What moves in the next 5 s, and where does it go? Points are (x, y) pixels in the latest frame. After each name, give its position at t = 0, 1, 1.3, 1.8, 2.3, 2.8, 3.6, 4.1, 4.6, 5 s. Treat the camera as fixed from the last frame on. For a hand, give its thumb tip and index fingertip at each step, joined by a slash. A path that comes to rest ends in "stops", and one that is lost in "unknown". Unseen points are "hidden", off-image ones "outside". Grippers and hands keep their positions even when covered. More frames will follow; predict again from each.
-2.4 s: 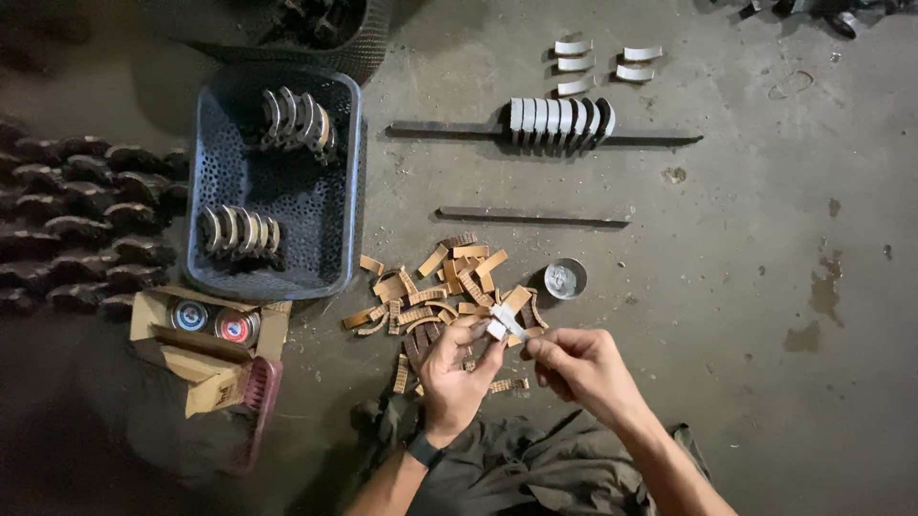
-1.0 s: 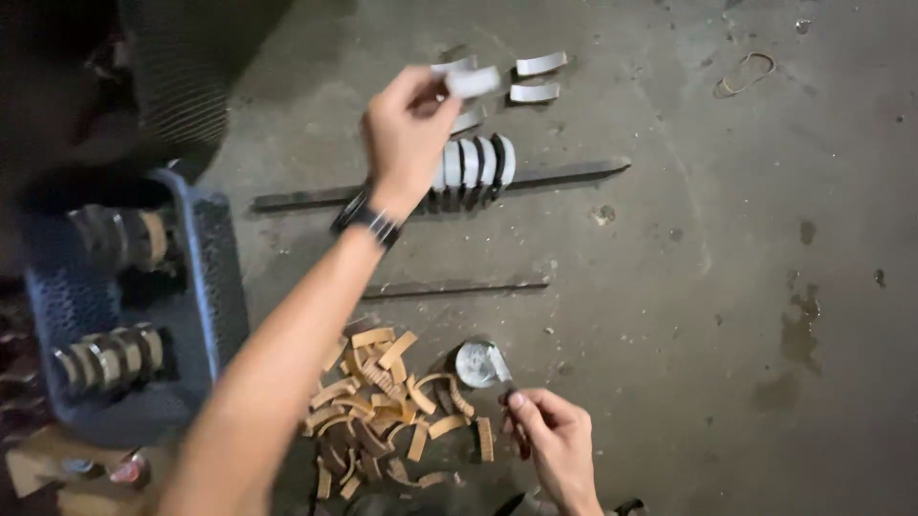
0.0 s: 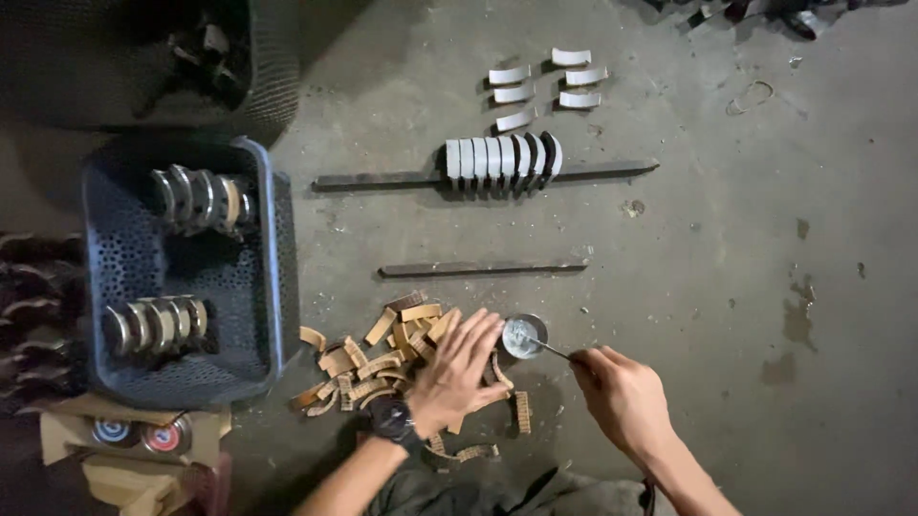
small metal spatula: (552, 350) (551, 373) (538, 378) (558, 357) (554, 356) (551, 362) (547, 363) (527, 392) (483, 415) (481, 431)
curved brake lining: hidden hidden hidden hidden hidden hidden hidden (425, 389) (445, 420) (450, 425)
left hand: (508, 392)/(497, 321) (524, 358)/(525, 324) (534, 364)/(522, 320) (515, 390)/(481, 330) (399, 405)/(398, 396) (417, 391)/(421, 376) (402, 394)/(403, 381) (416, 422)/(398, 404) (446, 461)/(417, 458) (453, 462)/(418, 468)
right hand: (574, 368)/(576, 360) (559, 376)/(558, 377) (553, 389)/(548, 406) (571, 380)/(568, 374) (558, 371)/(574, 359) (557, 378)/(572, 368) (553, 376)/(566, 363) (547, 416)/(530, 428) (508, 433)/(504, 439) (499, 456)/(502, 444)

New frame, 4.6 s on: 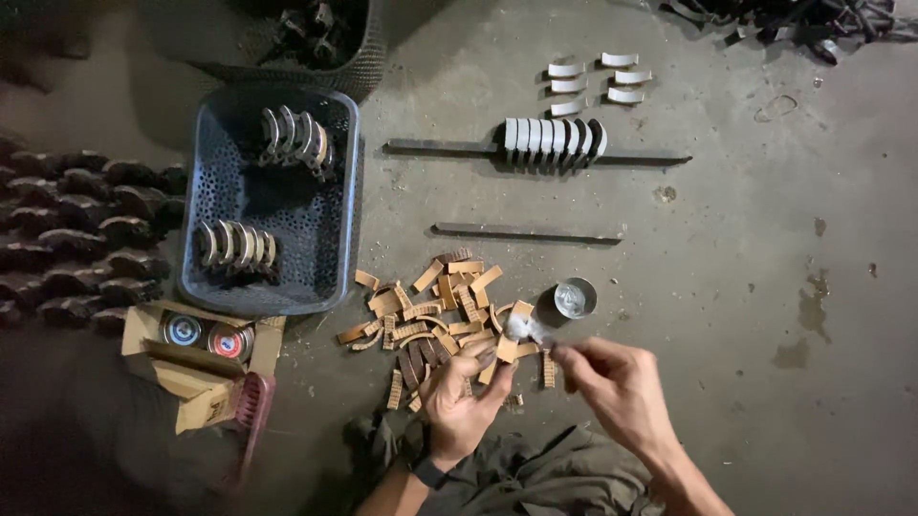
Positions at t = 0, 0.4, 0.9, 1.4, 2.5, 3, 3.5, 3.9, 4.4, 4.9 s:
small metal spatula: (541, 338) (545, 344) (608, 308) (549, 301) (547, 338) (596, 324) (574, 330) (599, 327) (590, 338) (570, 356)
curved brake lining: (514, 331) (520, 329) (514, 333) (536, 350) (521, 334) (498, 306) (543, 55) (532, 75) (515, 105) (515, 105)
left hand: (512, 367)/(488, 360) (519, 367)/(492, 365) (491, 357)/(481, 333) (517, 367)/(502, 326) (520, 373)/(496, 364) (469, 349)/(462, 332) (497, 78)/(492, 66) (482, 88)/(474, 90) (422, 350)/(420, 343) (439, 347)/(427, 334)
right hand: (565, 352)/(558, 361) (561, 363)/(562, 356) (619, 327)/(614, 317) (558, 335)/(553, 320) (566, 357)/(567, 350) (608, 342)/(611, 331) (582, 344)/(589, 334) (607, 337)/(611, 328) (592, 347)/(603, 339) (574, 365)/(581, 353)

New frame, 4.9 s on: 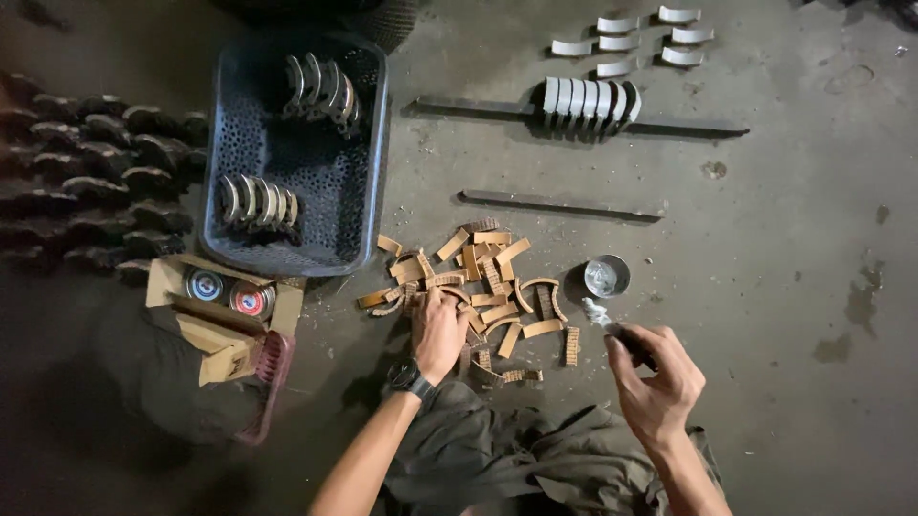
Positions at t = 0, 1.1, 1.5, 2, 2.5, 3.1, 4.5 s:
small metal spatula: (611, 327) (574, 315) (573, 320) (652, 271) (561, 279) (560, 324) (612, 315)
curved brake lining: hidden (563, 293) (553, 296) (527, 286) (546, 342) (551, 308) (562, 27)
left hand: (467, 308)/(456, 294) (550, 330)/(528, 324) (548, 333)/(525, 328) (505, 302)/(503, 285) (536, 333)/(549, 304) (541, 340)/(524, 324) (541, 36)/(533, 27)
right hand: (614, 336)/(624, 325) (592, 334)/(581, 352) (592, 341)/(592, 332) (662, 293)/(653, 285) (575, 320)/(568, 304) (577, 339)/(562, 350) (623, 334)/(632, 327)

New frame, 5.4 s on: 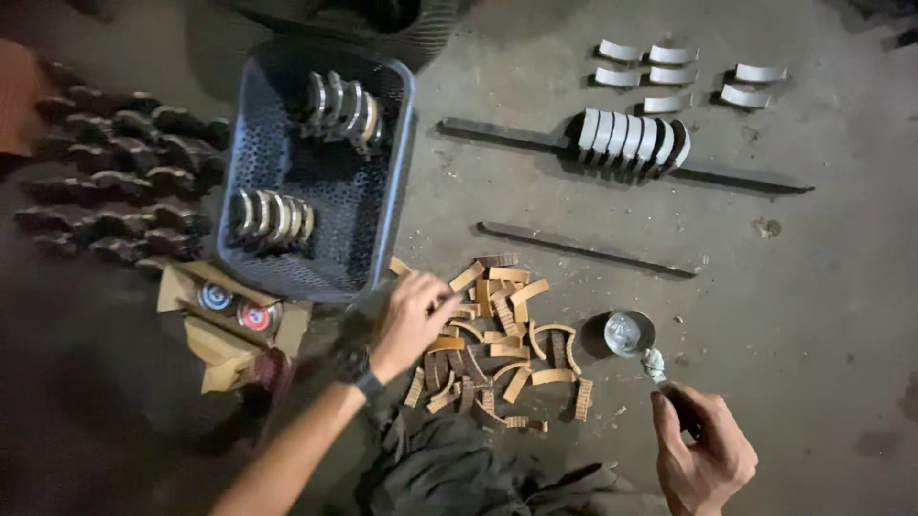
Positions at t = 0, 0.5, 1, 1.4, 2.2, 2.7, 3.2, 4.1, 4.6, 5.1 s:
small metal spatula: (661, 381) (628, 405) (621, 398) (592, 412) (602, 396) (591, 383) (616, 357) (585, 405) (668, 372) (613, 402)
curved brake lining: hidden hidden (468, 350) (550, 380) (565, 395) (551, 436) (574, 397) (557, 393) (545, 333) (763, 52)
left hand: (457, 303)/(450, 300) (454, 346)/(453, 338) (471, 363)/(468, 348) (539, 417)/(513, 410) (557, 432)/(520, 433) (539, 404)/(560, 381) (549, 424)/(543, 401) (550, 429)/(525, 420) (525, 363)/(519, 334) (744, 59)/(744, 40)
right hand: (664, 391)/(677, 385) (631, 422)/(648, 413) (636, 428)/(630, 418) (611, 439)/(597, 456) (621, 424)/(624, 419) (610, 430)/(607, 399) (633, 398)/(622, 378) (601, 434)/(597, 422) (683, 402)/(679, 391) (630, 424)/(632, 419)

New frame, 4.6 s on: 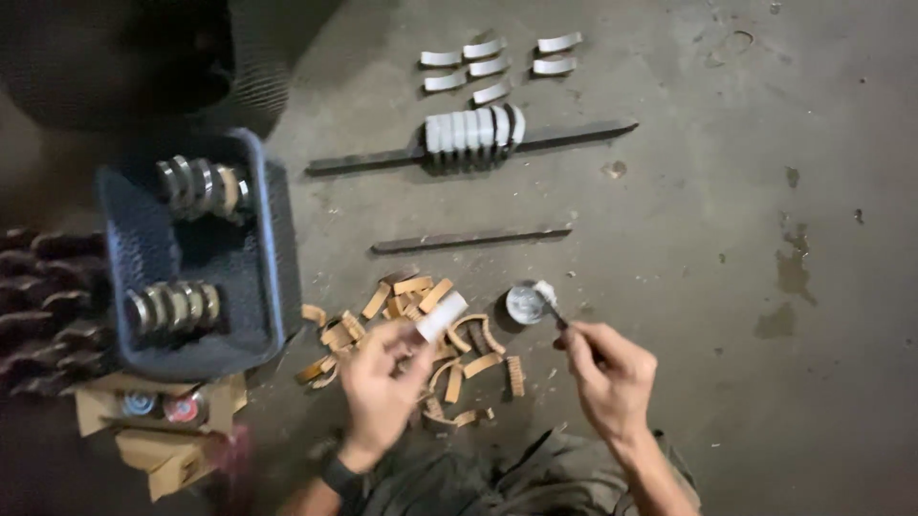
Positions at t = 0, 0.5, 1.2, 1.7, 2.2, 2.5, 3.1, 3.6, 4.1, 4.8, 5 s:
small metal spatula: (555, 312) (537, 357) (567, 309) (507, 365) (492, 380) (493, 380) (491, 385) (491, 385) (495, 379) (482, 374) (460, 396)
curved brake lining: (440, 315) (552, 21) (560, 32) stops
curved brake lining: hidden hidden hidden hidden hidden hidden hidden hidden (405, 372) (420, 382) (428, 393)
left hand: (428, 349)/(415, 325) (541, 28)/(534, 14) (422, 224)/(415, 208) (410, 400)/(408, 391) (447, 406)/(441, 399) (436, 389)/(423, 376) (390, 356)/(391, 352) (417, 353)/(416, 348) (400, 401)/(380, 382) (429, 419)/(399, 419) (436, 426)/(406, 419)
right hand: (574, 334)/(568, 326) (556, 371)/(557, 367) (573, 322)/(581, 312) (517, 380)/(526, 365) (508, 398)/(513, 383) (504, 398)/(511, 382) (505, 401)/(510, 386) (507, 402)/(514, 389) (511, 406)/(500, 399) (506, 393)/(505, 388) (480, 417)/(481, 410)

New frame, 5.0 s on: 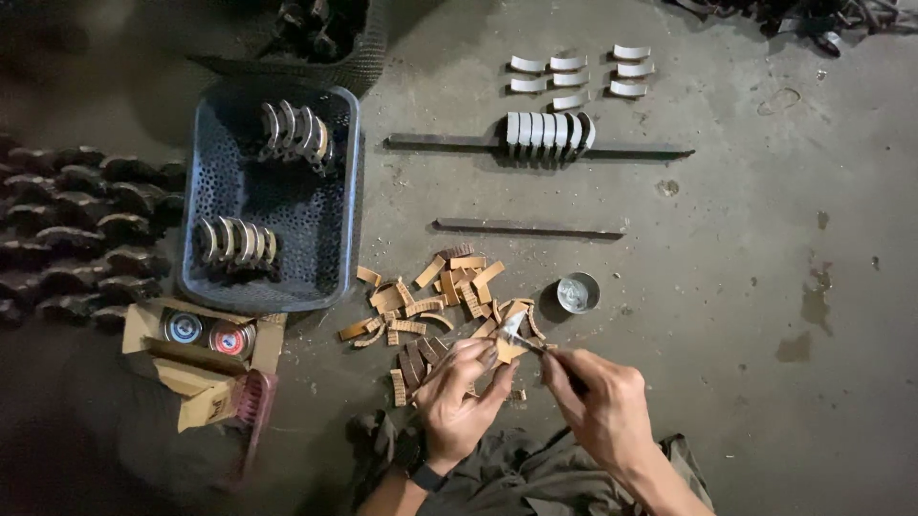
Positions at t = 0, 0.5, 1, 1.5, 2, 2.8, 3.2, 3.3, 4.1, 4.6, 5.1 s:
small metal spatula: (531, 344) (603, 302) (539, 300) (542, 342) (531, 350) (577, 332) (560, 344) (562, 348) (604, 323) (580, 351) (574, 355)
curved brake lining: (511, 333) (510, 341) (527, 360) (509, 333) (503, 333) (465, 259) hidden hidden hidden hidden hidden
left hand: (512, 363)/(491, 350) (487, 355)/(487, 332) (509, 367)/(486, 323) (502, 367)/(485, 350) (501, 366)/(481, 356) (451, 279)/(442, 264) (535, 34)/(520, 39) unknown
right hand: (549, 363)/(548, 358) (615, 325)/(605, 319) (552, 338)/(549, 318) (560, 358)/(548, 372) (559, 373)/(555, 366) (592, 355)/(590, 347) (579, 361)/(582, 350) (580, 363)/(583, 353) (614, 333)/(622, 323) (595, 365)/(603, 353) (589, 374)/(594, 361)

